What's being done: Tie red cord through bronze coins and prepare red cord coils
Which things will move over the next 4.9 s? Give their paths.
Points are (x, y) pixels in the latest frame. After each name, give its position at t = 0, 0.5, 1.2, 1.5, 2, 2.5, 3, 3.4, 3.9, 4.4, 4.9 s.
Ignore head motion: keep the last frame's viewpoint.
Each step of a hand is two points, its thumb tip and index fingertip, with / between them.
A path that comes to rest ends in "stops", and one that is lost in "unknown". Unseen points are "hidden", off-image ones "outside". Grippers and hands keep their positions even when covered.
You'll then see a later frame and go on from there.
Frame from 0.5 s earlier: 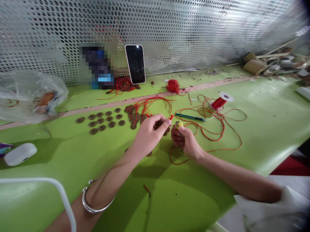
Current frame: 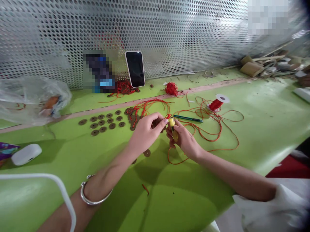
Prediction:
yellow lighter: (173, 129) (176, 127) (177, 130) (181, 137) (176, 137) stops
bronze coin string tied with red cord: (162, 128) (161, 124) (161, 124) (163, 133) (161, 135) (159, 135) (159, 134) (160, 134) stops
left hand: (169, 120)/(165, 127) (168, 114)/(167, 121) (166, 118)/(163, 126) (167, 125)/(164, 133) (167, 130)/(163, 137) (164, 132)/(161, 138) (165, 131)/(162, 138) (166, 132)/(163, 138) stops
right hand: (173, 126)/(170, 128) (175, 124)/(170, 123) (178, 120)/(177, 137) (179, 129)/(183, 144) (174, 130)/(179, 143) (172, 131)/(177, 142) (173, 126)/(177, 141) (173, 128)/(179, 142) (172, 129)/(179, 142) stops

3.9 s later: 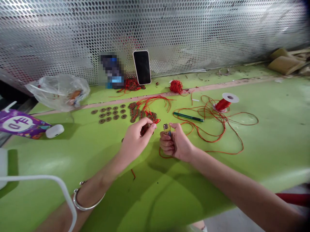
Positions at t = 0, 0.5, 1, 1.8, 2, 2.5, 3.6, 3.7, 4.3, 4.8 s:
yellow lighter: (168, 131) (168, 131) (168, 132) (168, 131) (168, 131) (167, 131) (177, 124) stops
right hand: (167, 125)/(170, 138) (166, 126)/(170, 138) (166, 127)/(170, 138) (166, 126)/(170, 138) (166, 125)/(170, 138) (166, 125)/(169, 138) (163, 126)/(163, 128) (164, 126)/(163, 129) unknown

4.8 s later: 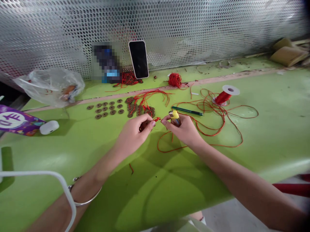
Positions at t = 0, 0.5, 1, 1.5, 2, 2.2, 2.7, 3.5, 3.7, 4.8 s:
yellow lighter: (175, 119) (176, 118) (176, 117) (175, 118) (175, 118) (175, 118) (195, 104) (181, 113) (174, 118) (162, 131)
bronze coin string tied with red cord: (151, 124) (152, 125) (152, 125) (150, 125) (152, 127) (153, 127) (144, 130) (139, 133) (143, 132) (147, 132)
left hand: (156, 123)/(153, 129) (157, 123)/(153, 129) (157, 124)/(154, 130) (155, 121)/(153, 127) (157, 124)/(154, 129) (157, 125)/(154, 131) (149, 125)/(148, 131) (143, 126)/(144, 132) (147, 128)/(147, 134) (152, 128)/(151, 135)
right hand: (162, 122)/(164, 124) (162, 121)/(165, 124) (163, 120)/(164, 122) (162, 121)/(164, 123) (162, 121)/(164, 124) (162, 122)/(164, 124) (178, 106)/(178, 109) (171, 117)/(174, 118) (172, 109)/(175, 126) (160, 125)/(166, 138)

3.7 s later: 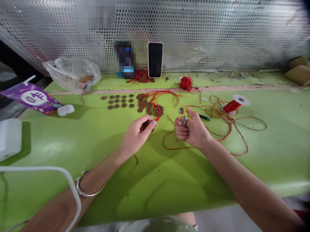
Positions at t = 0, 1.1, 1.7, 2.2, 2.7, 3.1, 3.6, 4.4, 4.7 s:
yellow lighter: (184, 117) (170, 127) (170, 128) (177, 122) (188, 114) (188, 113) (186, 113) stops
left hand: (157, 122)/(156, 128) (163, 123)/(160, 130) (159, 122)/(157, 128) (158, 121)/(155, 127) (156, 122)/(154, 127) (157, 123)/(155, 129) (156, 124)/(154, 128) (153, 128)/(152, 128) (146, 128)/(152, 126)
right hand: (183, 108)/(183, 125) (169, 122)/(173, 135) (168, 122)/(173, 136) (179, 116)/(179, 130) (188, 114)/(187, 117) (186, 122)/(186, 118) (184, 123)/(185, 119) stops

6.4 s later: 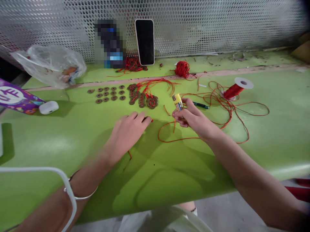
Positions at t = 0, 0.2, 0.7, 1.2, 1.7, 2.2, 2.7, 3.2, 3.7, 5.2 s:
yellow lighter: (178, 104) (177, 104) (170, 111) (165, 115) stops
bronze coin string tied with red cord: (150, 121) (150, 120) (148, 122) (147, 125) (149, 130) (148, 129) (150, 131) stops
green utility knife: (196, 104) (196, 104) (196, 104) (196, 104) (190, 101) (170, 118) (170, 120) (165, 118) (159, 128) (159, 128)
left hand: (138, 123)/(147, 122) (138, 124)/(146, 122) (152, 117)/(150, 126) (153, 118)/(153, 128) (154, 122)/(155, 132) (151, 121)/(153, 131) (154, 123)/(156, 132) (157, 127)/(159, 132) (158, 128)/(161, 132) (152, 126)/(154, 131)
right hand: (174, 113)/(176, 105) (174, 113)/(176, 106) (170, 116)/(169, 112) (172, 113)/(164, 107) (193, 102)/(191, 101) (170, 116)/(172, 124) (169, 117)/(171, 127) (168, 120)/(165, 118) (165, 128)/(162, 124) (160, 132)/(163, 135)

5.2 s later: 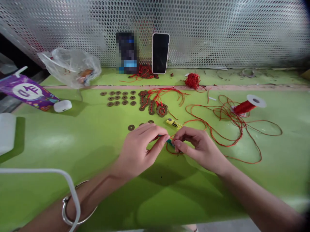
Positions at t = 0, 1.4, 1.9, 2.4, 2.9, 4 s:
bronze coin string tied with red cord: (165, 142) (148, 117) (151, 98) (147, 101) hidden hidden
left hand: (167, 136)/(168, 141) (144, 92)/(143, 98) (147, 75)/(147, 81) (147, 91)/(148, 89) (169, 106)/(173, 109) (168, 114)/(173, 113)
right hand: (173, 143)/(175, 146) (175, 137)/(169, 137) (189, 122)/(184, 122) (181, 120)/(179, 119) (177, 118)/(176, 118) (180, 121)/(174, 118)

